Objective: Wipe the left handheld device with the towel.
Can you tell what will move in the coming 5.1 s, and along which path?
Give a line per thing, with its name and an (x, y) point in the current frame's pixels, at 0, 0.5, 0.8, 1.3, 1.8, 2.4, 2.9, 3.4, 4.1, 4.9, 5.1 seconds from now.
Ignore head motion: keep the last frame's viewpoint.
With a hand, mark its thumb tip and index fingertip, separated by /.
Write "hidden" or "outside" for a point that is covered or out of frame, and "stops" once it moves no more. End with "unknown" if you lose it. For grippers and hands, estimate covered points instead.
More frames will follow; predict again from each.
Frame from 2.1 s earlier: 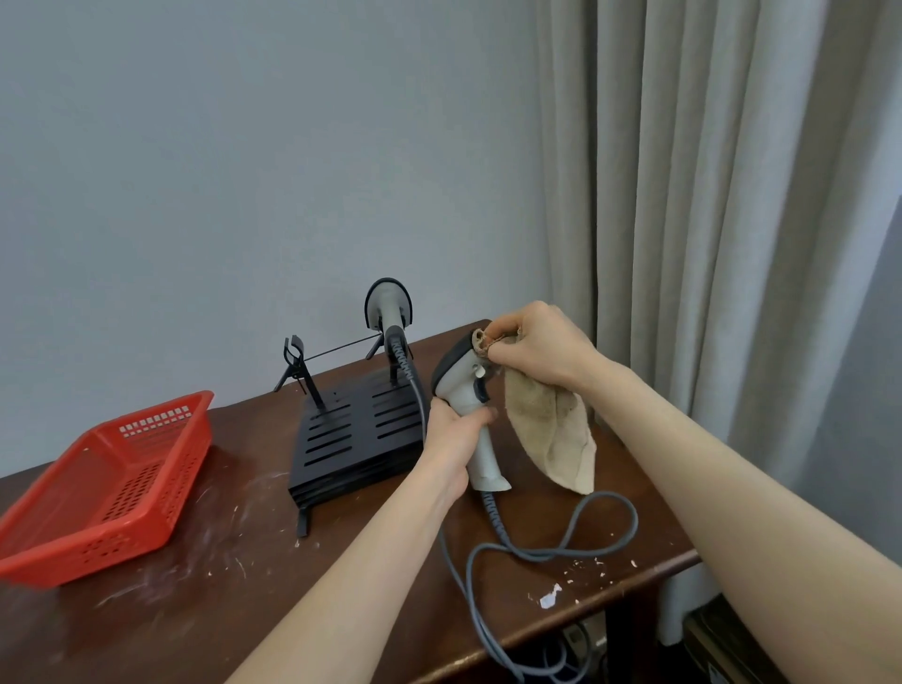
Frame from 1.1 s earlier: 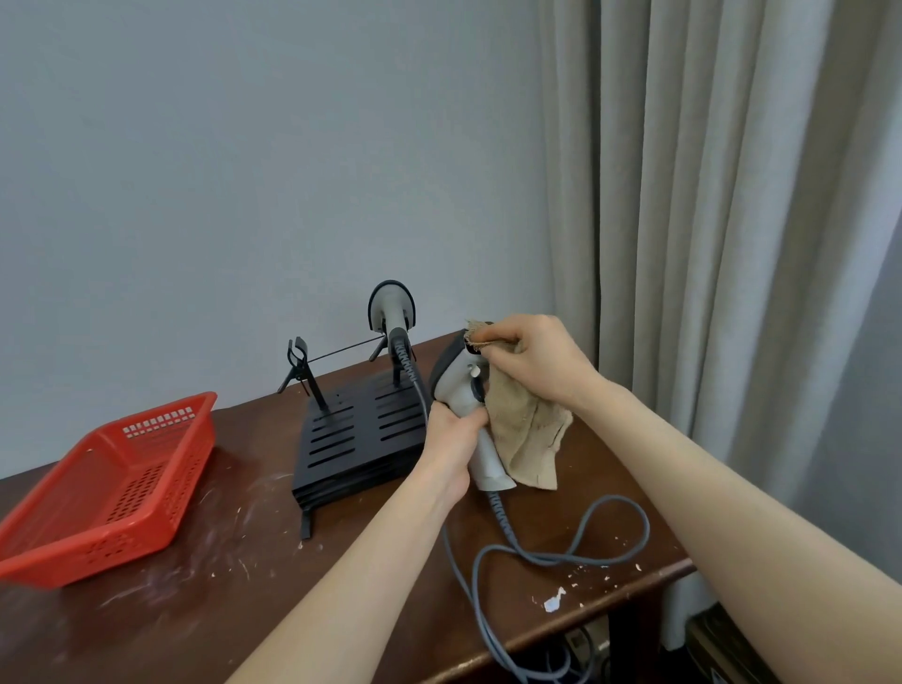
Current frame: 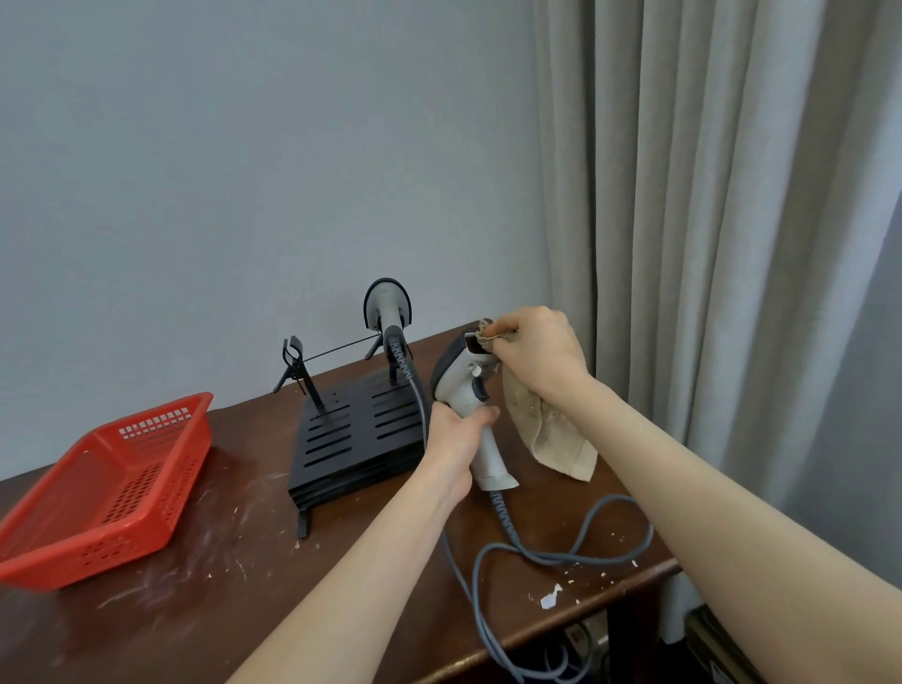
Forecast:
beige towel: (545, 420) (555, 424) (533, 415) (571, 422) (569, 426) (554, 426) (534, 419) (583, 414) (568, 418) (561, 413) (580, 414)
left hand: (497, 410)/(473, 404) (496, 411)/(471, 403) (494, 410)/(470, 401) (494, 413)/(469, 401) (488, 410)/(464, 401) (497, 410)/(472, 402) (496, 412)/(471, 398) (496, 406)/(470, 393) (498, 403)/(465, 387) (494, 407)/(463, 393) (492, 408)/(465, 395)
right hand: (497, 335)/(482, 331) (506, 338)/(486, 332) (475, 347)/(464, 339) (517, 341)/(499, 341) (525, 341)/(506, 335) (511, 345)/(494, 336) (487, 347)/(474, 346) (529, 327)/(509, 328) (517, 342)/(505, 352) (517, 341)/(492, 349) (537, 330)/(517, 326)

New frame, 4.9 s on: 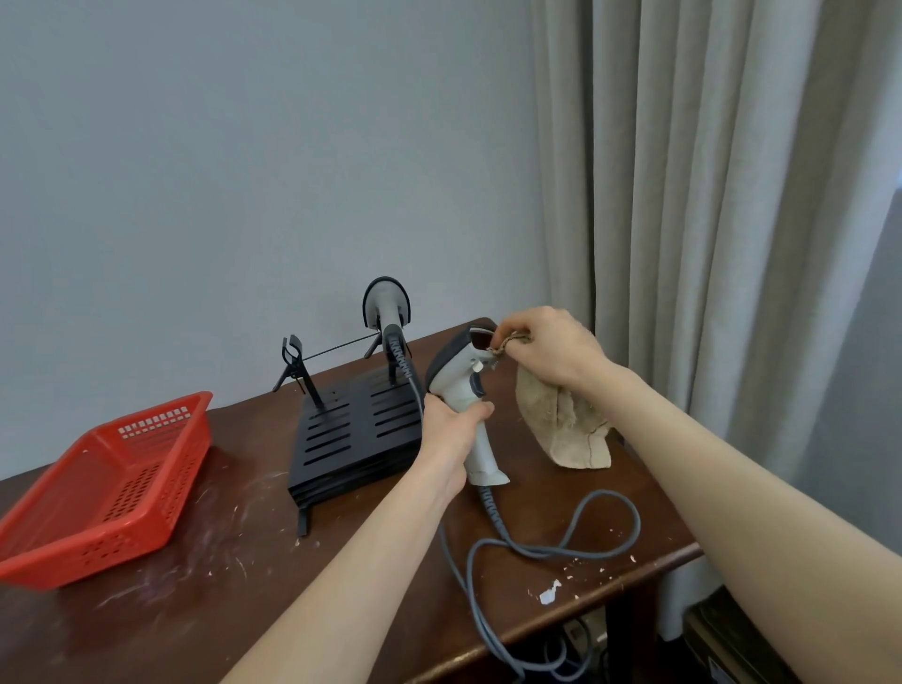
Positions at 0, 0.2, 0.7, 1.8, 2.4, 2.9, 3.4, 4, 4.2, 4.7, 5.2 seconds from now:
gray corded barcode scanner: (459, 389) (457, 392) (472, 392) stops
beige towel: (560, 410) (578, 412) (561, 427) (550, 410) (587, 421) (586, 420) (601, 416) (574, 419) (561, 413) (561, 424) (561, 423)
left hand: (492, 405)/(462, 391) (491, 406)/(464, 393) (504, 407)/(479, 398) (506, 407)/(480, 400) (507, 408)/(479, 394) (508, 407)/(480, 393) (512, 404)/(485, 387) (509, 410)/(482, 399) stops
right hand: (515, 339)/(490, 347) (535, 328)/(515, 325) (520, 343)/(497, 333) (509, 338)/(499, 336) (517, 343)/(509, 347) (532, 350)/(512, 342) (542, 342)/(523, 342) (536, 346)/(522, 343) (517, 340)/(498, 329) (527, 342)/(503, 332) (520, 348)/(498, 340)

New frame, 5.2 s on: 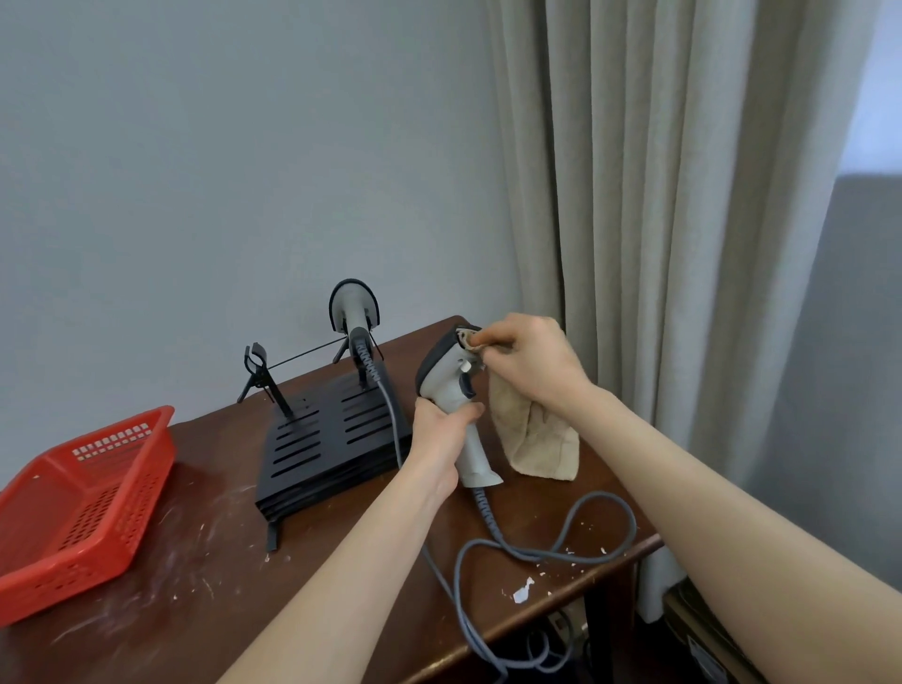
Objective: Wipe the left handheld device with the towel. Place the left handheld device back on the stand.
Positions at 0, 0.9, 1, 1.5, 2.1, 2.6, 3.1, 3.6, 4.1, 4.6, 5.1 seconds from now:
gray corded barcode scanner: (450, 392) (454, 395) (454, 396) (451, 393) (444, 394) (438, 388) (391, 355) (325, 337) (297, 332) (260, 290) (248, 304)
beige towel: (531, 420) (521, 418) (523, 424) (523, 412) (554, 428) (529, 406) (507, 396) (475, 471) (475, 471) (475, 471) hidden
left hand: (480, 406)/(454, 396) (487, 405)/(461, 394) (486, 406)/(461, 392) (484, 407)/(460, 397) (475, 406)/(449, 398) (470, 401)/(441, 394) (425, 364)/(397, 359) (351, 329)/(318, 333) (295, 338)/(282, 326) (261, 281)/(256, 284) (264, 393)/(208, 370)
right hand: (488, 347)/(466, 339) (487, 325)/(469, 310) (479, 334)/(452, 324) (483, 338)/(463, 331) (499, 338)/(481, 335) (478, 340)/(458, 338) (496, 317)/(479, 314) (440, 315)/(437, 316) (281, 384)/(326, 375) (234, 311)/(246, 344) (250, 313)/(247, 343)

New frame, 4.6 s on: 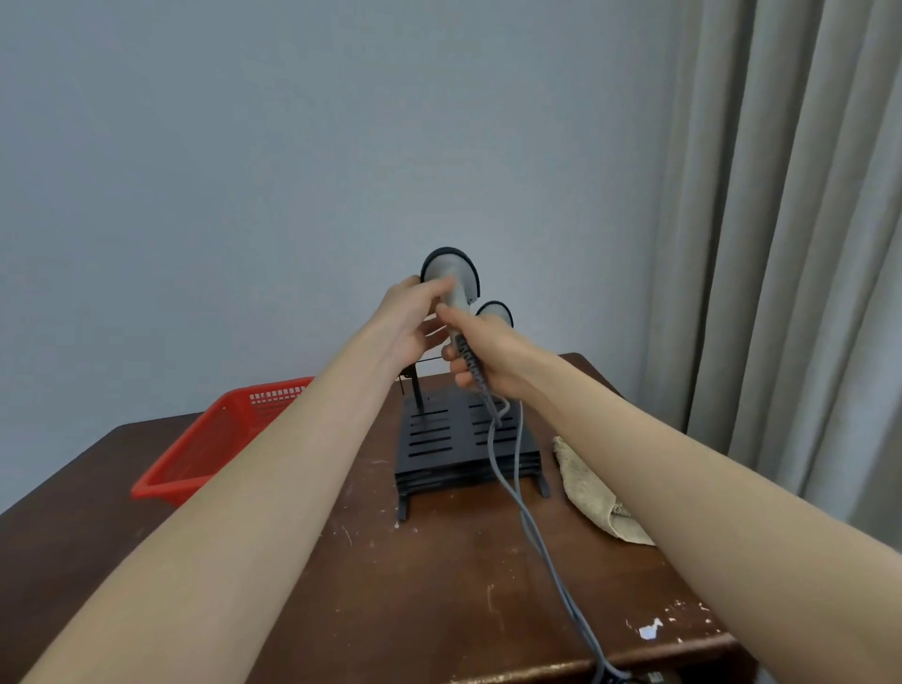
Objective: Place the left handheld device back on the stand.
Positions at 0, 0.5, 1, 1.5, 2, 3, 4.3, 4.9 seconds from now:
gray corded barcode scanner: (455, 296) (432, 307) (415, 320) (410, 322) (410, 334) (414, 346) stops
left hand: (455, 289)/(450, 291) (412, 383)/(370, 354) (430, 388)/(399, 371) (423, 386)/(410, 387) (424, 385)/(409, 389) (413, 388)/(411, 392) (398, 377)/(409, 371) (452, 318)/(448, 310)
right hand: (435, 309)/(438, 337) (429, 313)/(422, 338) (410, 324)/(408, 349) (408, 323)/(407, 341) (404, 330)/(408, 309) (410, 358)/(409, 344) (405, 355)/(413, 365) (500, 339)/(510, 314)

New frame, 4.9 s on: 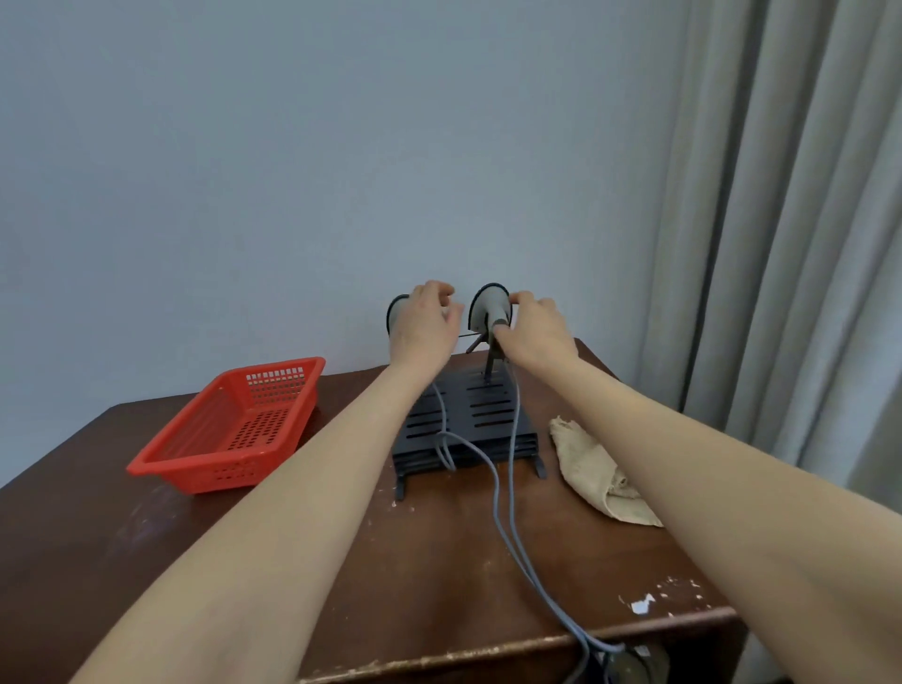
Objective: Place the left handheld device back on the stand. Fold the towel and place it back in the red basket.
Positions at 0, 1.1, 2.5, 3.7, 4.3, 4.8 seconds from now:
beige towel: (603, 475) (622, 459) (604, 412) (600, 384) (443, 356) (291, 387)
left hand: (454, 298)/(450, 290) (569, 411)/(569, 392) (603, 364)/(595, 362) (594, 355)/(579, 367) (439, 319)/(437, 327) (288, 369)/(286, 360)
right hand: (502, 321)/(513, 296) (596, 428)/(605, 425) (608, 367)/(608, 374) (604, 353)/(595, 364) (440, 331)/(443, 324) (311, 387)/(298, 367)

